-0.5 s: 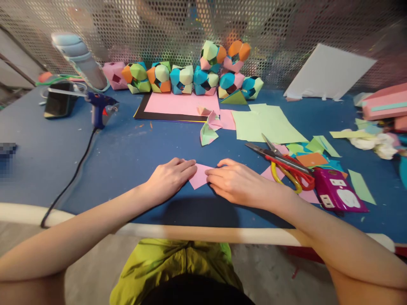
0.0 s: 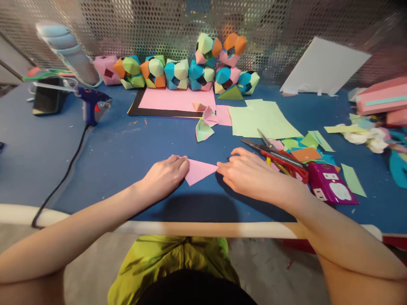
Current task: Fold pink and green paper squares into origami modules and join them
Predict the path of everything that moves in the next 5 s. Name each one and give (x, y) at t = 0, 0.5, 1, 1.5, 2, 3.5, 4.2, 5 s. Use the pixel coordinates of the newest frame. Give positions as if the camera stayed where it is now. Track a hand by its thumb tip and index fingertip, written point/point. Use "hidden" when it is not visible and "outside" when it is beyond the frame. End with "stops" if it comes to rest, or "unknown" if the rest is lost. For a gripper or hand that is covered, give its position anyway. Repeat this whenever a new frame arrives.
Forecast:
pink paper square: (196, 171) (197, 170) (195, 171) (193, 183) (190, 184) (189, 187) (188, 190) (200, 176)
left hand: (182, 170)/(187, 167) (183, 169)/(187, 167) (182, 164)/(186, 167) (199, 164)/(196, 172) (197, 162)/(193, 173) (197, 166)/(193, 176) (197, 170)/(194, 178) (199, 165)/(193, 174)
right hand: (224, 172)/(226, 179) (227, 162)/(223, 164) (217, 162)/(215, 167) (210, 156)/(202, 154) (203, 165)/(205, 172) (202, 161)/(201, 170) (198, 168)/(199, 172) (199, 159)/(202, 160)

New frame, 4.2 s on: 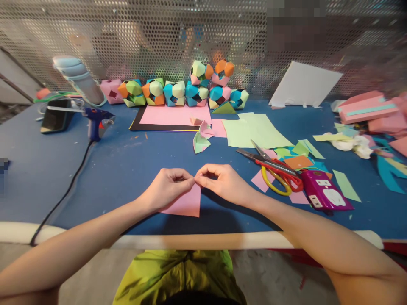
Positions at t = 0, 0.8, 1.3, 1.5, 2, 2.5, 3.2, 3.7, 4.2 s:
pink paper square: (188, 201) (198, 187) (199, 185) (199, 187) (208, 173) (211, 171) (202, 183) (209, 179) (196, 160)
left hand: (195, 181)/(193, 188) (197, 176)/(192, 185) (196, 177)/(190, 186) (197, 177)/(191, 186) (196, 174)/(191, 184) (191, 173)/(191, 180) (193, 181)/(195, 188) (193, 177)/(191, 185) (177, 163)/(180, 168)
right hand: (196, 179)/(197, 183) (197, 171)/(200, 172) (213, 147)/(211, 153) (199, 165)/(203, 172) (208, 154)/(214, 163) (225, 135)/(220, 147) (199, 174)/(203, 172) (208, 159)/(225, 172) (220, 144)/(226, 158)

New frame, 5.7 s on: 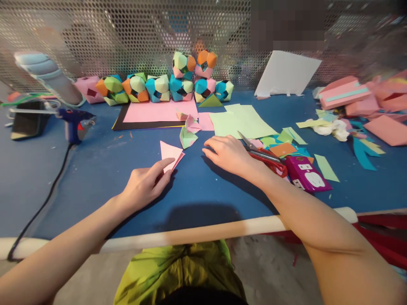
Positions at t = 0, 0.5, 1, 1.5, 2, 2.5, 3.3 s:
light green paper square: (226, 124) (226, 124) (226, 124) (226, 124) (225, 120) (232, 117) (219, 108)
left hand: (169, 172)/(172, 160) (167, 173)/(172, 165) (161, 166)/(164, 159) (167, 167)/(173, 162) (164, 165)/(172, 163) (146, 153)/(151, 149) unknown
right hand: (205, 149)/(206, 150) (206, 146)/(207, 148) (244, 106)/(239, 105) (232, 131)/(231, 123) (228, 136)/(228, 139) (238, 110)/(235, 113) (229, 103)/(230, 106)

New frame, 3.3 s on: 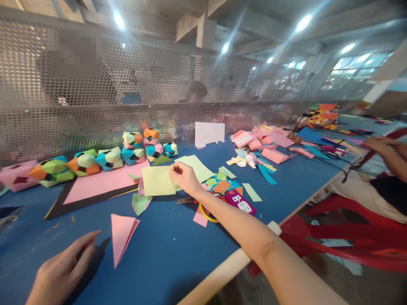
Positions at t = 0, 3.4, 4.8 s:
pink paper square: (122, 235) (122, 235) (127, 212)
light green paper square: (159, 180) (103, 246) (66, 241)
right hand: (169, 172)/(171, 172) (138, 228)/(134, 231) (123, 253)/(119, 243)

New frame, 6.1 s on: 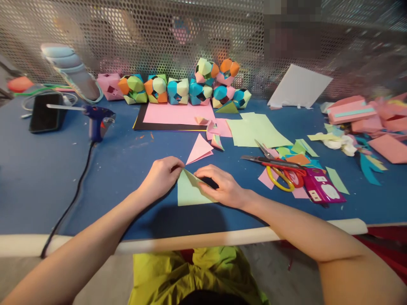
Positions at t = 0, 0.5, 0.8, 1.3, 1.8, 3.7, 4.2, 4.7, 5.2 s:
light green paper square: (191, 191) (187, 190) (182, 191) (183, 191) (182, 192) (198, 194) stops
left hand: (179, 169)/(186, 171) (174, 169)/(179, 172) (173, 169)/(176, 174) (172, 169)/(176, 174) (170, 167)/(175, 170) (190, 196)/(186, 192) (188, 193)/(188, 196) (188, 187)/(182, 194) (191, 188)/(187, 194)
right hand: (202, 184)/(195, 180) (201, 192)/(191, 192) (195, 201)/(185, 199) (195, 204)/(185, 203) (196, 207)/(185, 203) (214, 201)/(208, 200) (221, 194)/(219, 203) (208, 208)/(208, 208) (209, 207)/(207, 207)

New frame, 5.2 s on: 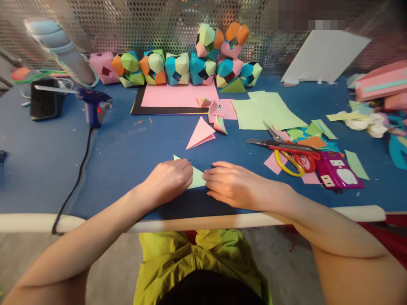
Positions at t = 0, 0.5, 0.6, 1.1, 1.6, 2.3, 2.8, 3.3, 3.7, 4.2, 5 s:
light green paper square: (196, 178) (193, 168) (194, 167) (197, 157) (200, 161) (192, 169) (190, 169) stops
left hand: (190, 173)/(186, 178) (187, 158)/(189, 156) (194, 163)/(194, 156) (186, 150)/(184, 155) (179, 156)/(182, 159) (175, 156)/(182, 158) (173, 155)/(180, 158) (170, 155)/(178, 157) (171, 155)/(178, 157) (165, 148)/(174, 148) (174, 161)/(174, 164)
right hand: (208, 191)/(207, 191) (206, 169)/(206, 171) (207, 166)/(206, 168) (212, 155)/(213, 130) (211, 159)/(210, 158) (207, 169)/(196, 172) (203, 174)/(192, 172) (202, 176)/(192, 175) (202, 177)/(192, 176) (200, 189)/(192, 177) (200, 192)/(193, 176)

